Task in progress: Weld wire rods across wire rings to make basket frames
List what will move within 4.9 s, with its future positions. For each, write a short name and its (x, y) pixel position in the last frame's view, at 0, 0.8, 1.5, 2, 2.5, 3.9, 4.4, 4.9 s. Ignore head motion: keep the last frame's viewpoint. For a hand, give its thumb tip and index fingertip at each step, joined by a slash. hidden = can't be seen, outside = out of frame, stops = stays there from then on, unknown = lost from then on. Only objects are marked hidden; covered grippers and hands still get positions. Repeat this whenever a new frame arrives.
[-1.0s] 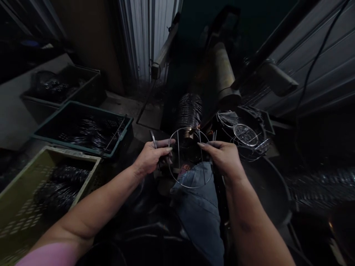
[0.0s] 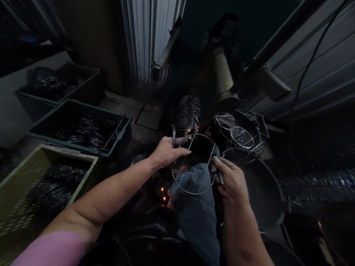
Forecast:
wire ring with two cross rods: (194, 164) (199, 157) hidden hidden hidden hidden hidden hidden
wire ring: hidden hidden (169, 179) (189, 176) (183, 176) (203, 160) (206, 158) (189, 165)
wire ring: (174, 136) (174, 137) (149, 167) (158, 169) (156, 168) (169, 153) (172, 149) (152, 154)
small bunch of wire rods: (220, 171) (224, 161) (191, 166) (211, 169) (194, 173) (186, 156) (188, 152) (191, 162)
left hand: (192, 152)/(192, 141) (189, 143)/(189, 142) (159, 174)/(163, 164) (170, 184)/(173, 169) (171, 179)/(172, 165) (185, 165)/(188, 152) (189, 162)/(192, 148) (169, 167)/(172, 154)
right hand: (213, 157)/(212, 160) (217, 149)/(218, 151) (183, 178)/(181, 181) (202, 179)/(201, 178) (192, 203)/(189, 186) (190, 184)/(183, 168) (192, 179)/(184, 164) (192, 205)/(186, 177)

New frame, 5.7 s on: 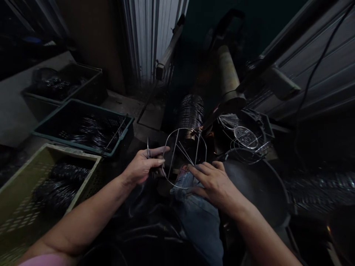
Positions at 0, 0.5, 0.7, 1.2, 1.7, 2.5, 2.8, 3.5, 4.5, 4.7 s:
wire ring: (185, 158) (188, 154) (189, 154) (187, 156) (179, 173) (192, 159) (193, 156) (207, 161) hidden hidden
wire ring: (148, 151) (151, 147) (152, 147) (148, 156) (139, 168) (154, 147) (155, 146) (174, 140) (198, 213) (202, 218)
small bunch of wire rods: (185, 154) (190, 148) (190, 148) (187, 142) hidden hidden hidden hidden hidden hidden
left hand: (165, 161)/(168, 149) (169, 156)/(172, 145) (169, 156)/(172, 145) (163, 159)/(167, 151) (146, 158)/(159, 159) (174, 155)/(175, 147) (174, 152)/(176, 145) (191, 150)/(194, 144) (180, 204)/(190, 193) (180, 212)/(191, 201)
right hand: (189, 188)/(186, 168) (196, 181)/(192, 163) (198, 181)/(192, 163) (195, 168)/(187, 158) (188, 157)/(188, 161) (203, 145)/(202, 147) (202, 141)/(203, 144) (222, 152)/(224, 153) (213, 202)/(213, 196) (219, 211)/(227, 196)

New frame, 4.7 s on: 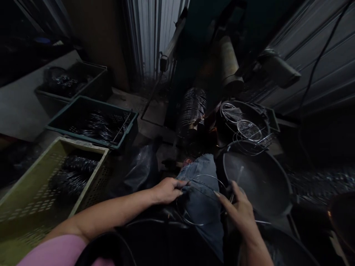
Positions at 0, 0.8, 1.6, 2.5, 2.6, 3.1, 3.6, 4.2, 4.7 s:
wire ring: (203, 199) (195, 156) (207, 148) (208, 144) (208, 144) (208, 144) (208, 146) (207, 143) (190, 149)
left hand: (182, 193)/(192, 184) (179, 163)/(183, 155) (191, 153)/(193, 147) (192, 147)/(194, 142) (192, 147)/(195, 142) (188, 146)/(191, 141) (192, 149)/(193, 144) (192, 146)/(194, 141) (171, 152)/(173, 146)
right hand: (219, 193)/(228, 182) (180, 181)/(178, 162) (192, 170)/(187, 154) (195, 165)/(188, 150) (196, 164)/(188, 150) (200, 176)/(197, 149) (194, 166)/(189, 159) (192, 162)/(188, 156) (196, 180)/(190, 158)

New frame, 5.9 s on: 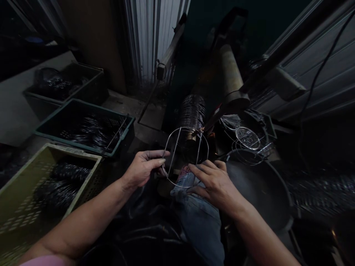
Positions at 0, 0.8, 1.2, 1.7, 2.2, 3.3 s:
wire ring: (186, 157) (188, 155) (171, 163) (190, 174) (196, 159) (208, 161)
left hand: (166, 160)/(168, 153) (159, 150)/(168, 150) (141, 159)/(160, 160) (171, 166)/(174, 158) (177, 149)/(179, 142) (202, 150)/(199, 138)
right hand: (190, 186)/(188, 166) (193, 167)/(184, 158) (176, 151)/(175, 155) (200, 159)/(201, 165) (203, 142)/(204, 147) (222, 149)/(224, 151)

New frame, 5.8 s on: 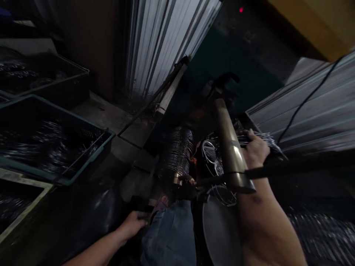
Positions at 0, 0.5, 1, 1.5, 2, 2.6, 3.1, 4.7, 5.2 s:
coil of wire rings: (261, 140) (272, 242) (225, 239) (221, 241) stops
left hand: (149, 225)/(156, 218) (146, 232)/(147, 221) (149, 259)/(152, 243) (153, 264)/(152, 241) outside/(179, 254) outside/(161, 262) outside outside outside/(162, 262)
right hand: (250, 124)/(234, 127) (251, 223)/(253, 222) (219, 237)/(219, 231) outside outside outside/(199, 250) outside unknown

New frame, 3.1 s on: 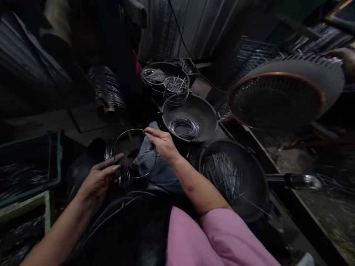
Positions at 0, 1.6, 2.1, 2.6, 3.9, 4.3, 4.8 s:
small bunch of wire rings: (116, 164) (123, 163) (104, 174) (97, 177) (84, 172) (81, 163) (86, 150)
wire ring: (135, 153) (145, 165) (128, 160) (119, 158) (102, 149) (112, 142) (114, 128)
bunch of straight wire rods: hidden hidden hidden (187, 138) (94, 143) (99, 150) (99, 137)
single wire rod: hidden hidden hidden hidden (105, 136) (100, 137) (101, 125)
left hand: (119, 167)/(121, 156) (131, 172)/(132, 162) (114, 173)/(114, 160) (103, 171)/(107, 157) (91, 162)/(95, 149) (93, 157)/(97, 144) (94, 143)/(100, 131)

